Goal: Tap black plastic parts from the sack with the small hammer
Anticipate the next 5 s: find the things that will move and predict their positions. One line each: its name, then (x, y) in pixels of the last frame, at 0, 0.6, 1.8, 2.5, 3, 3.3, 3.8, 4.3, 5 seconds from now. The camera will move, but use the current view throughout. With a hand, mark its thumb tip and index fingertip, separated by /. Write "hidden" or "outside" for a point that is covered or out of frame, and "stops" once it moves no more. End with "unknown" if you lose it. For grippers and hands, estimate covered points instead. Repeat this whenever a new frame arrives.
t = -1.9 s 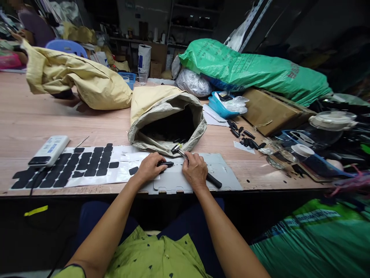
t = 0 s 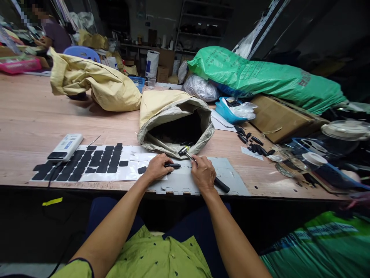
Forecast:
small hammer with black handle: (192, 158) (193, 159) (192, 160) (193, 160) (192, 159) (193, 161) (188, 170) (184, 171) (193, 160)
black plastic part: (173, 165) (182, 187) hidden hidden hidden hidden hidden hidden hidden
black plastic part: hidden hidden hidden (181, 142) (174, 165) (174, 165) (172, 164) (171, 164) (174, 167)
left hand: (172, 167)/(173, 164) (180, 189)/(182, 187) (179, 139)/(177, 139) (179, 146)/(177, 144) (175, 168)/(174, 165) (175, 167)/(174, 164) (175, 167)/(175, 164) (175, 167)/(175, 165) (174, 171)/(174, 165)
right hand: (195, 160)/(193, 155) (193, 162)/(192, 156) (194, 162)/(192, 156) (193, 162)/(192, 156) (193, 161)/(192, 156) (194, 164)/(192, 158) (193, 175)/(190, 168) (187, 173)/(184, 168) (193, 163)/(192, 158)

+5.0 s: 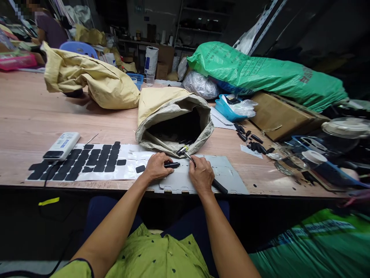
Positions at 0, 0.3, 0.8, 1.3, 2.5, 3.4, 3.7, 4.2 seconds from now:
small hammer with black handle: (191, 158) (191, 158) (190, 158) (191, 159) (191, 159) (189, 167) (186, 167) (188, 161)
black plastic part: hidden hidden hidden hidden (188, 138) (175, 163) stops
left hand: (172, 169)/(172, 164) (173, 169)/(172, 164) (176, 169)/(174, 174) (164, 214)/(163, 214) (185, 142)/(183, 141) (172, 165)/(174, 162) stops
right hand: (192, 161)/(191, 157) (192, 162)/(191, 157) (192, 162)/(191, 156) (192, 162)/(191, 156) (192, 162)/(191, 157) (192, 171)/(188, 166) (188, 170)/(185, 166) (190, 165)/(188, 160)

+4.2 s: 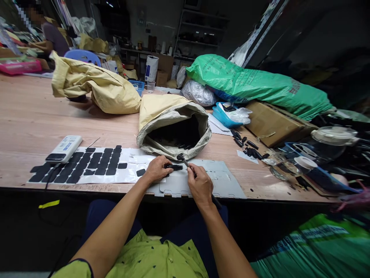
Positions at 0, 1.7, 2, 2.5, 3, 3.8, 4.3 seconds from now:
small hammer with black handle: (188, 165) (190, 167) (190, 166) (191, 167) (190, 166) (185, 172) (185, 169)
left hand: (172, 168)/(173, 166) (163, 223)/(162, 219) (194, 173)/(193, 175) (182, 146)/(186, 144) (167, 169)/(171, 166) stops
right hand: (190, 169)/(188, 165) (191, 171)/(190, 165) (191, 171)/(190, 165) (192, 171)/(190, 165) (191, 170)/(190, 165) (189, 177)/(185, 169) (186, 173)/(183, 165)

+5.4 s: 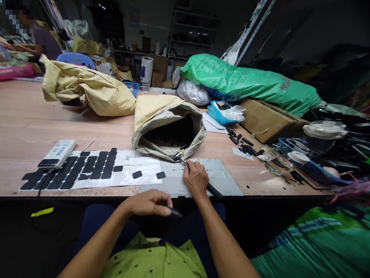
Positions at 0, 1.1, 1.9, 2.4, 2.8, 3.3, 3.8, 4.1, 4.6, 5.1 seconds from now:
small hammer with black handle: (186, 163) (186, 164) (186, 163) (188, 169) (184, 173) (183, 168) (184, 164) stops
black plastic part: hidden hidden (169, 167) (170, 169) (171, 168) (170, 169) (172, 188) hidden hidden hidden
left hand: (171, 214)/(171, 211) (186, 144)/(185, 146) (167, 167)/(168, 166) (169, 169)/(170, 167) (169, 169)/(170, 169) (169, 171)/(170, 167) (171, 193)/(173, 188) (168, 216)/(169, 211) (174, 154)/(175, 152) (168, 138)/(168, 136)
right hand: (188, 167)/(186, 162) (187, 167)/(186, 162) (186, 166)/(185, 162) (190, 172)/(187, 164) (186, 177)/(182, 169) (185, 172)/(182, 164) (185, 168)/(184, 163) stops

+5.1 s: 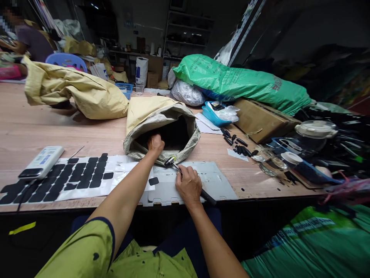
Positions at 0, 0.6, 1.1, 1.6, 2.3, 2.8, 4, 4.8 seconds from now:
small hammer with black handle: (178, 169) (179, 169) (180, 174) (171, 179) (179, 165) (179, 165) (178, 165) (179, 174)
black plastic part: hidden (164, 175) (162, 173) (158, 173) (162, 175) (163, 230) hidden hidden
black plastic part: hidden hidden hidden hidden hidden hidden (168, 144) (161, 173)
left hand: (162, 141)/(162, 139) (162, 177)/(163, 174) (160, 176)/(162, 173) (161, 176)/(163, 173) (163, 178)/(162, 174) (163, 236)/(163, 230) (167, 149)/(166, 147) (161, 174)/(162, 172)
right hand: (181, 173)/(179, 167) (180, 173)/(179, 166) (182, 181)/(179, 172) (175, 183)/(171, 174) (180, 169)/(179, 164) (180, 170)/(179, 164) (180, 169)/(179, 164) (180, 178)/(177, 170)

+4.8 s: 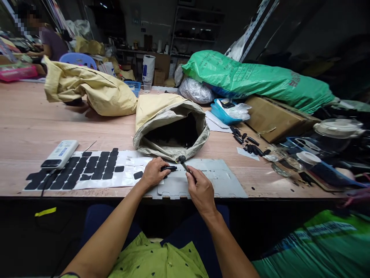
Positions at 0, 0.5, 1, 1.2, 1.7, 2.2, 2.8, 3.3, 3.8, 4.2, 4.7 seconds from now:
small hammer with black handle: (187, 169) (179, 172) (188, 161) (187, 161) (186, 160) (187, 161) (186, 161) (186, 160) (187, 161) (189, 167) (186, 170)
black plastic part: (169, 168) (167, 168) (169, 169) (169, 168) (179, 214) hidden hidden hidden hidden hidden hidden
black plastic part: hidden hidden hidden hidden hidden hidden hidden (173, 148) (171, 170) (171, 167) (171, 167)
left hand: (169, 170)/(170, 167) (168, 170)/(169, 168) (169, 170)/(169, 168) (169, 171)/(169, 168) (179, 220)/(181, 214) (165, 229)/(165, 217) (172, 141)/(169, 141) (170, 151)/(167, 152) (173, 174)/(172, 169) (173, 170)/(172, 166) (173, 170)/(172, 166)
right hand: (189, 173)/(185, 166) (182, 176)/(178, 169) (189, 163)/(187, 158) (188, 164)/(187, 159) (188, 165)/(187, 159) (188, 165)/(187, 159) (188, 165)/(187, 159) (188, 165)/(187, 158) (188, 164)/(187, 158) (190, 170)/(187, 162) (187, 174)/(183, 166)

